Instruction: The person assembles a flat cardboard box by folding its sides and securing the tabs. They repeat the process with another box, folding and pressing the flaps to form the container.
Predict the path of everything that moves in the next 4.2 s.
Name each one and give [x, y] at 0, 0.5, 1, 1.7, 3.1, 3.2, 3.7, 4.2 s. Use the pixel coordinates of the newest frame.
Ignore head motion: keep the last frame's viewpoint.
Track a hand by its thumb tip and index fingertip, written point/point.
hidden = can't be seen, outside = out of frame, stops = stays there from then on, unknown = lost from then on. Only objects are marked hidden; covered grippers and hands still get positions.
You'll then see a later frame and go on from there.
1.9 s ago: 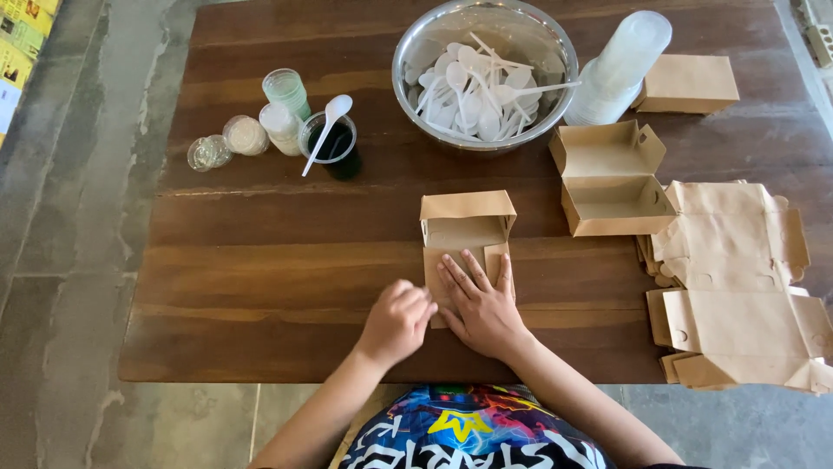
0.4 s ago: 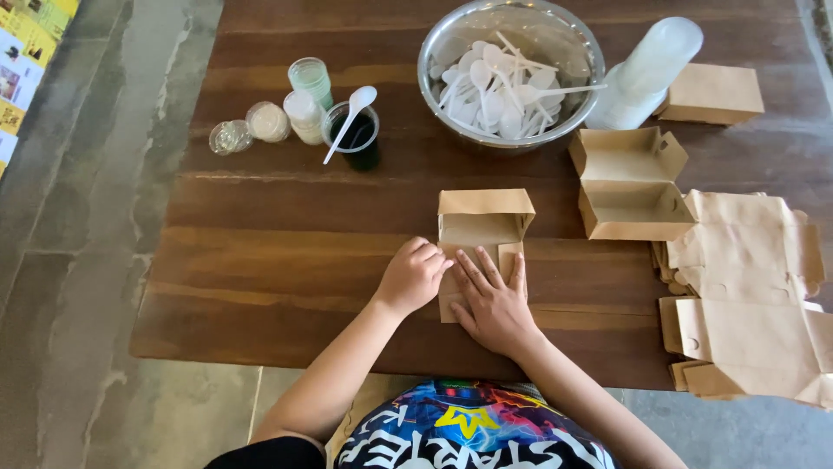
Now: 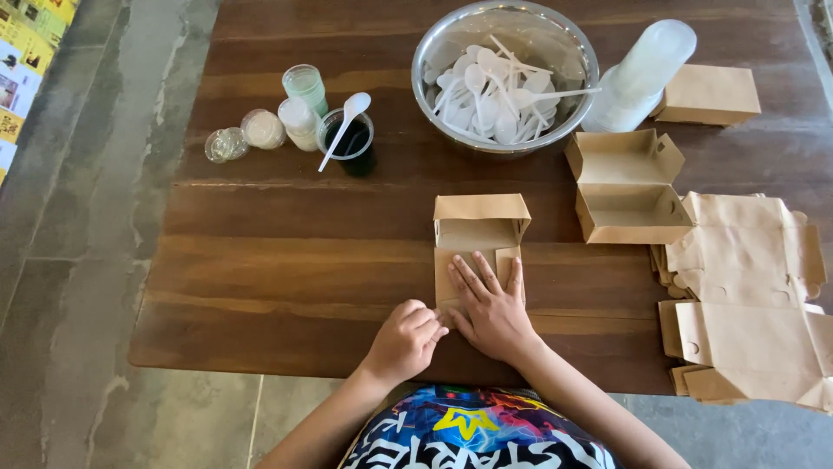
left hand: [446, 328]/[436, 330] [443, 278]/[437, 282] [439, 305]/[431, 308] [443, 329]/[437, 328] [445, 310]/[439, 310] [445, 333]/[436, 330] [446, 272]/[441, 268] [447, 336]/[437, 338]

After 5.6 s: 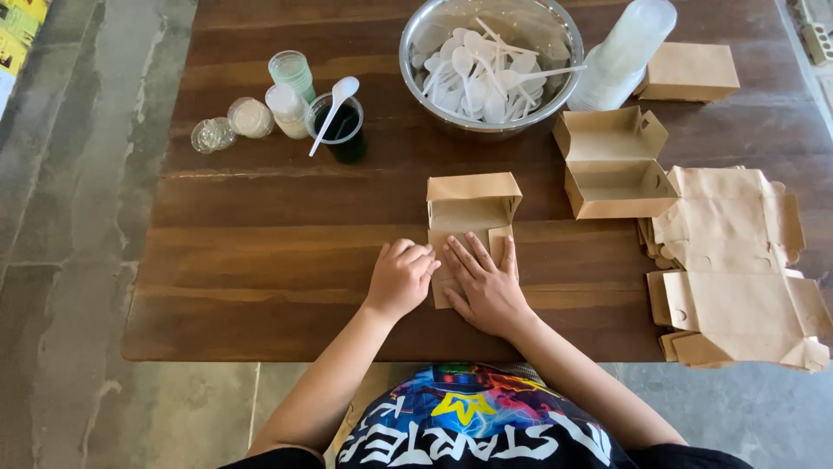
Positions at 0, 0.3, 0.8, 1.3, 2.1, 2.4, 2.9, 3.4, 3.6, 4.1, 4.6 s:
brown cardboard box: [471, 232] [471, 231] [470, 235] [469, 214] [480, 191] [491, 190] [492, 182] [495, 186] [497, 194] [496, 200] [509, 194]
left hand: [436, 261]/[434, 258] [440, 305]/[431, 310] [413, 298]/[460, 277] [399, 240]/[398, 216] [434, 216]/[421, 215] [442, 214]/[437, 221] [442, 219]/[446, 208] [455, 231]/[459, 228] [461, 245]/[468, 239] [480, 263]/[485, 263] [484, 235]/[485, 241]
right hand: [447, 293]/[445, 248] [448, 294]/[445, 246] [523, 275]/[486, 249] [488, 251]/[493, 254] [469, 219]/[467, 225] [470, 224]/[468, 221] [462, 219]/[465, 228] [476, 232]/[478, 229] [488, 258]/[499, 251] [502, 252]/[498, 265] [507, 247]/[502, 254]

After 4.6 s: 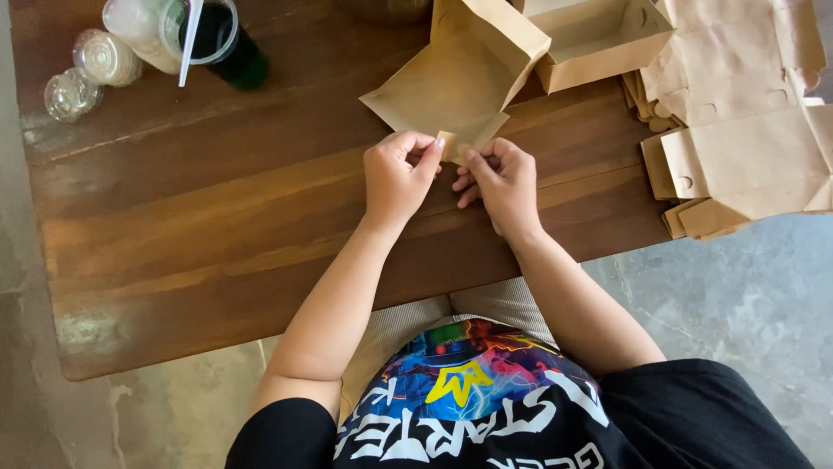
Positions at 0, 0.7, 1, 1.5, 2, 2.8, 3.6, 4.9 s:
left hand: [437, 141]/[440, 149] [451, 139]/[453, 147] [456, 141]/[453, 150] [443, 135]/[443, 146] [435, 140]/[439, 149] [446, 136]/[448, 142] [457, 144]/[458, 150] [454, 159]/[454, 159]
right hand: [470, 150]/[467, 161] [476, 148]/[470, 161] [475, 148]/[470, 160] [469, 138]/[468, 146] [467, 147]/[464, 162] [467, 143]/[464, 158] [478, 147]/[469, 160] [472, 162]/[485, 177]

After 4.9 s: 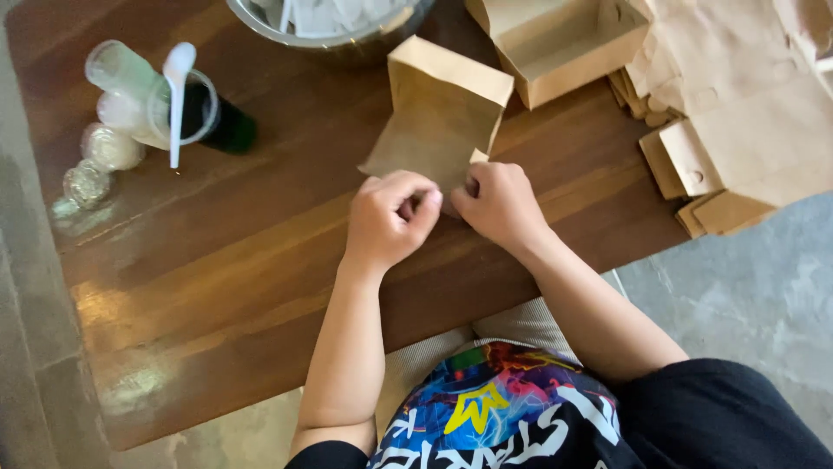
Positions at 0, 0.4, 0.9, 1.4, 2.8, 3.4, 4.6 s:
brown cardboard box: [440, 122] [416, 153] [410, 129] [427, 122] [400, 98] [404, 96] [439, 116]
left hand: [438, 195]/[438, 195] [391, 191]/[378, 204] [365, 193]/[369, 200] [387, 196]/[392, 204] [386, 172]/[390, 190] [384, 173]/[380, 194] [384, 182]/[394, 193]
right hand: [462, 189]/[478, 203] [483, 191]/[496, 199] [422, 168]/[443, 168] [409, 183]/[418, 189] [390, 165]/[393, 158] [383, 166]/[381, 165] [396, 184]/[392, 173]

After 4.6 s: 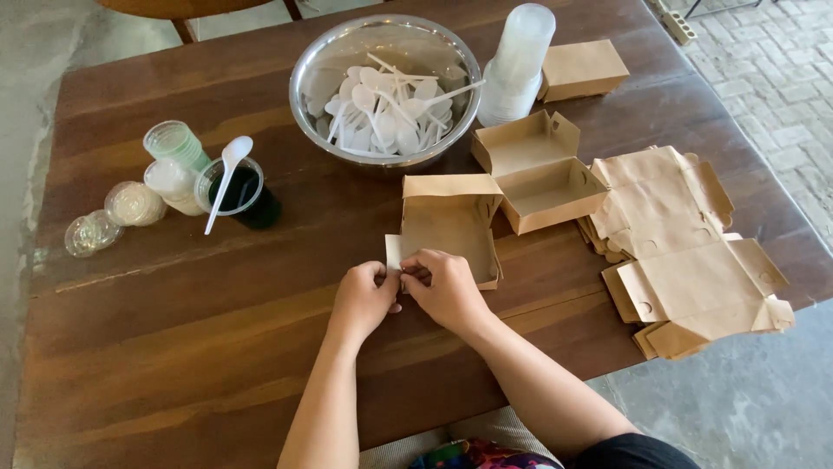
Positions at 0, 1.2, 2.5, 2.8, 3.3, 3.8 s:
brown cardboard box: [449, 231] [450, 221] [433, 217] [438, 216] stops
left hand: [395, 277]/[401, 288] [405, 265]/[406, 276] [397, 266]/[398, 274] [401, 268]/[405, 274] [390, 264]/[395, 271] [397, 267]/[402, 274]
right hand: [405, 280]/[403, 270] [414, 269]/[422, 264] [403, 266]/[400, 253] [405, 267]/[400, 255] [411, 266]/[409, 253] [410, 268]/[406, 259]

